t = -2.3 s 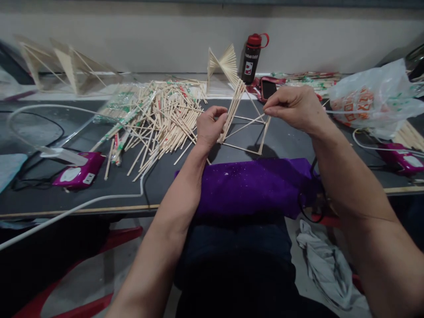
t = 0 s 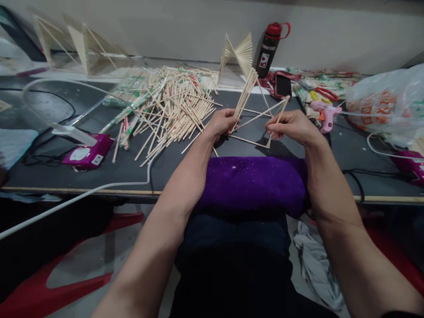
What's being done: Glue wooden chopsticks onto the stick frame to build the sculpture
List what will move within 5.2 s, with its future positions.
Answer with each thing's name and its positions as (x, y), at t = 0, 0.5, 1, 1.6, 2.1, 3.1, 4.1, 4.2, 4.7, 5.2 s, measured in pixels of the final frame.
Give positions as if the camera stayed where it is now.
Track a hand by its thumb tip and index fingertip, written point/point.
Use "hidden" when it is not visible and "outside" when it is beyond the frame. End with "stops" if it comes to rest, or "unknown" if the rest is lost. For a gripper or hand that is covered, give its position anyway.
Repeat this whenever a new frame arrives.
single wooden chopstick: (215, 151) (215, 151) (215, 151) (209, 140) (204, 132) (203, 135) (206, 128) (207, 131) (212, 124) (217, 125)
left hand: (238, 122)/(241, 117) (237, 118)/(235, 121) (227, 109)/(228, 114) (226, 97)/(230, 97) (173, 80)/(179, 85) (175, 84)/(180, 90) (205, 109)/(205, 110) (207, 116)/(208, 117) (206, 132)/(209, 129) (182, 120)/(187, 118)
right hand: (266, 128)/(268, 129) (267, 124)/(267, 123) (312, 83)/(291, 106) (274, 111)/(267, 123) (217, 151)/(213, 141) (211, 131)/(205, 123) (206, 129)/(206, 135) (207, 134)/(211, 140) (211, 142)/(215, 144) (211, 143)/(215, 144)

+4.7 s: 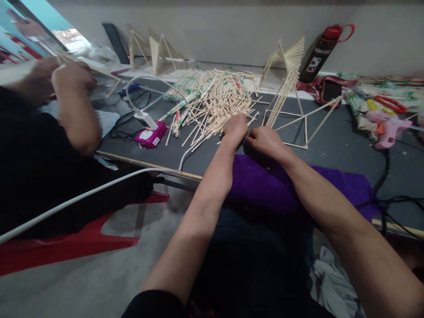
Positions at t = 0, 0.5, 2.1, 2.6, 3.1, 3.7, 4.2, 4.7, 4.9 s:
single wooden chopstick: (252, 122) (253, 132) stops
pile of wooden chopsticks: (222, 100) (223, 97) (228, 93) (229, 93) (231, 94) (226, 95) stops
left hand: (243, 129)/(246, 126) (225, 115)/(228, 114) (220, 105)/(218, 101) unknown
right hand: (247, 138)/(250, 141) (246, 139)/(249, 141) (248, 138)/(249, 140) (247, 138)/(249, 141) (248, 138)/(249, 140) (254, 126)/(252, 131) (261, 121)/(260, 126) stops

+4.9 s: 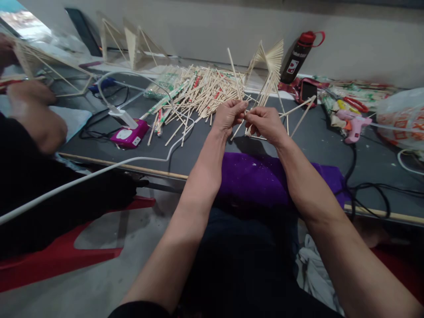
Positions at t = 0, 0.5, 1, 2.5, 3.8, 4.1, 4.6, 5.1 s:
single wooden chopstick: (237, 81) (237, 78) (237, 87) (239, 94) (237, 79) (237, 71) (225, 79) (238, 80)
left hand: (248, 101)/(243, 107) (250, 102)/(244, 107) (249, 96)/(244, 106) (244, 100)/(243, 106) (244, 98)/(250, 97) (249, 100)/(251, 99) (242, 95)/(246, 97) (249, 103)/(254, 103)

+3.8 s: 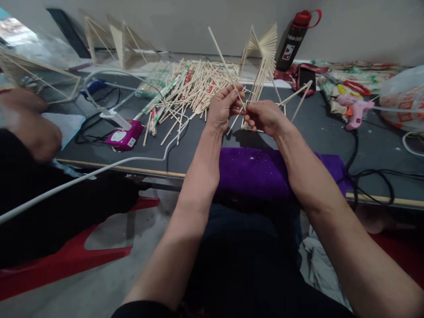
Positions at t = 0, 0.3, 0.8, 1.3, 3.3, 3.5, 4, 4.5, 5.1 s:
single wooden chopstick: (227, 69) (227, 60) (215, 71) (228, 70) (256, 67) (269, 69) (279, 78) (281, 93) (305, 87)
left hand: (237, 90)/(242, 88) (242, 91)/(244, 90) (234, 87)/(239, 88) (242, 94)/(247, 94) (262, 85)/(261, 89) (272, 91)/(271, 96) (282, 107)/(281, 109) (283, 112)/(282, 119) (288, 123)/(290, 130)
right hand: (244, 109)/(243, 113) (242, 109)/(244, 113) (243, 112)/(245, 115) (243, 108)/(244, 114) (418, 52)/outside outside unknown

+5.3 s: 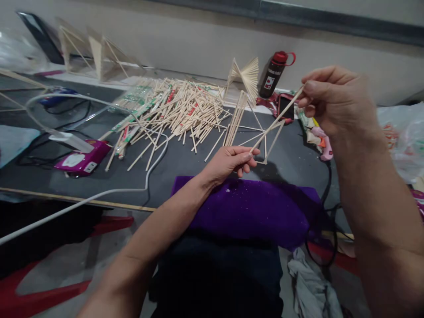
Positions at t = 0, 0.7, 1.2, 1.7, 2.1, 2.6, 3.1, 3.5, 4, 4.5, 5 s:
single wooden chopstick: (277, 120) (247, 123) (247, 123) (246, 126) (244, 127) (245, 125) (242, 126) stops
left hand: (256, 156)/(260, 155) (236, 156)/(241, 154) (229, 160)/(236, 158) (225, 146)/(220, 134) (233, 147)/(232, 142) (231, 150)/(232, 144) stops
right hand: (296, 88)/(304, 85) (255, 96)/(258, 95) (260, 97)/(261, 96) (257, 100)/(257, 100) (256, 101)/(255, 100) (255, 102)/(255, 101) (253, 101)/(252, 101) (250, 101)/(249, 101) stops

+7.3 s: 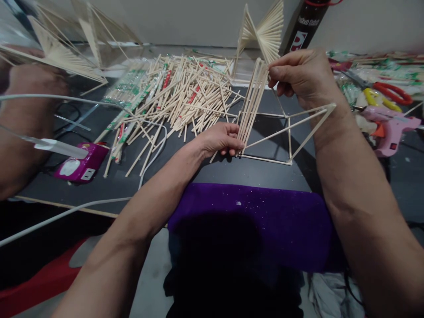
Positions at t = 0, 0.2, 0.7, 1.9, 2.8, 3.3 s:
single wooden chopstick: (256, 111) (256, 112) (256, 110) (278, 41) (238, 159) (292, 158)
left hand: (244, 148)/(247, 140) (244, 148)/(247, 140) (244, 148)/(247, 140) (234, 89)/(235, 74) (220, 102)/(220, 109) (244, 132)/(243, 130)
right hand: (269, 75)/(266, 72) (270, 75)/(266, 74) (270, 76)/(266, 74) outside (253, 204)/(260, 210) (336, 191)/(331, 191)

